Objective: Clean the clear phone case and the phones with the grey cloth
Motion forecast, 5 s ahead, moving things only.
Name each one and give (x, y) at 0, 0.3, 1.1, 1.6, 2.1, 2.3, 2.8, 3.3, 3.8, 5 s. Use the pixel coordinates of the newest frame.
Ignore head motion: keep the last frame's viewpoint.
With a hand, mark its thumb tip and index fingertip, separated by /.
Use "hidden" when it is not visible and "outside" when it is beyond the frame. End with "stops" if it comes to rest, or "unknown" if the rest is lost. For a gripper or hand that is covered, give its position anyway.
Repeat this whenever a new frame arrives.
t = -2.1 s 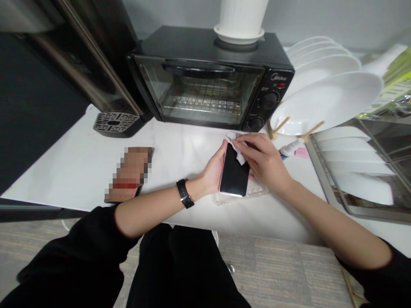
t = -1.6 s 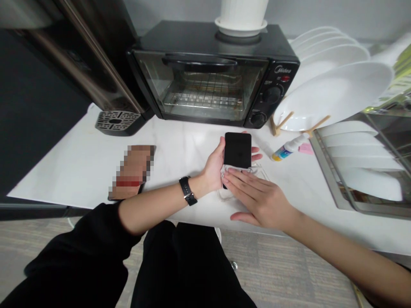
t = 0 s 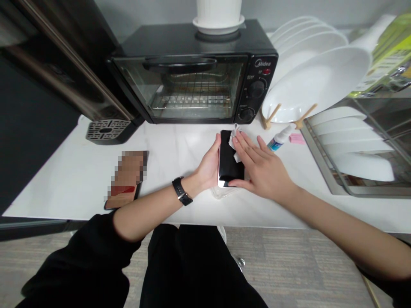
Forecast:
grey cloth: (235, 141) (224, 147) (233, 136) (223, 176) (235, 135) (227, 131) (228, 175) (234, 132) (221, 177) (221, 180)
left hand: (220, 135)/(241, 134) (217, 136)/(242, 136) (221, 133)/(245, 134) (215, 134)/(238, 132) (219, 134)/(241, 135) (218, 134)/(240, 134) (214, 132)/(235, 126) (220, 134)/(242, 134) (215, 133)/(236, 128) (216, 132)/(238, 129)
right hand: (226, 187)/(232, 138) (215, 198)/(218, 151) (224, 179)/(230, 134) (227, 223)/(222, 181) (226, 177)/(232, 134) (218, 176)/(222, 133) (232, 224)/(226, 181) (224, 178)/(230, 132) (221, 227)/(216, 180) (225, 228)/(220, 183)

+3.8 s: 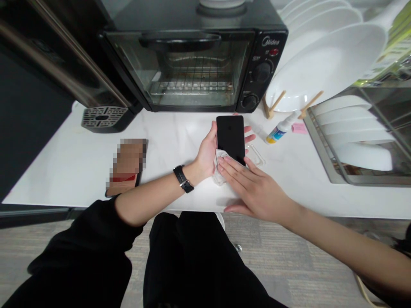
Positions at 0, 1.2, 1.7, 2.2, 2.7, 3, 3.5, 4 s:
grey cloth: (222, 165) (221, 168) (236, 122) (221, 157) (241, 142) (230, 122) (221, 163) (235, 129)
left hand: (216, 121)/(237, 116) (217, 120)/(239, 117) (221, 122)/(244, 122) (217, 121)/(242, 120) (220, 122)/(243, 119) (223, 124)/(245, 124) (217, 122)/(241, 121) (222, 123)/(244, 121)
right hand: (221, 213)/(217, 168) (225, 214)/(221, 171) (229, 168)/(232, 122) (218, 205)/(216, 160) (237, 184)/(239, 141) (223, 165)/(225, 121) (224, 211)/(220, 168) (229, 173)/(235, 128)

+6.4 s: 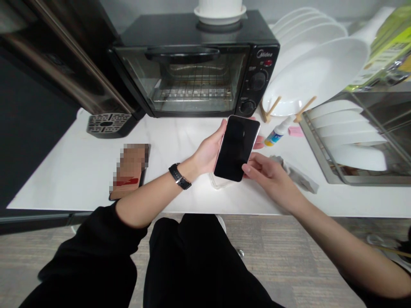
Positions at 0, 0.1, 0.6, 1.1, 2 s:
black-screen smartphone: (236, 148) (237, 146) (241, 171) (235, 172) (235, 159)
clear phone case: (231, 179) (231, 179) (225, 171) (227, 145) (225, 140)
left hand: (226, 115)/(256, 124) (230, 114)/(257, 122) (229, 145)/(235, 146) (221, 144)/(229, 127) (227, 138)/(222, 128)
right hand: (241, 164)/(237, 164) (237, 163)/(238, 166) (247, 185)/(247, 190) (240, 187)/(242, 187) (240, 162)/(244, 154)

